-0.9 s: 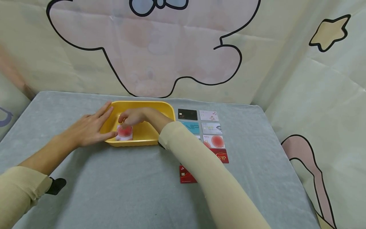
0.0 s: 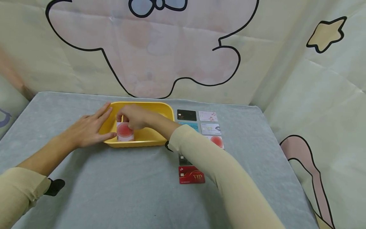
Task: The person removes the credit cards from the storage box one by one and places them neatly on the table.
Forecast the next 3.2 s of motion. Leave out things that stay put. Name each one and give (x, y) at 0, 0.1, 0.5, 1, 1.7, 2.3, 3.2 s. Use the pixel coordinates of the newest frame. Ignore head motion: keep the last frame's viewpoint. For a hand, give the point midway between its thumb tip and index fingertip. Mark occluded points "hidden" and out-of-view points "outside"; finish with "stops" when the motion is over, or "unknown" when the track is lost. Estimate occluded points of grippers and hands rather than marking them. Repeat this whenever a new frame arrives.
white card with red circles: (125, 131) (124, 132) (128, 132) (142, 133) (162, 130) (185, 143) (208, 165)
right hand: (125, 125) (124, 126) (126, 126) (140, 129) (170, 123) (193, 136) (217, 159)

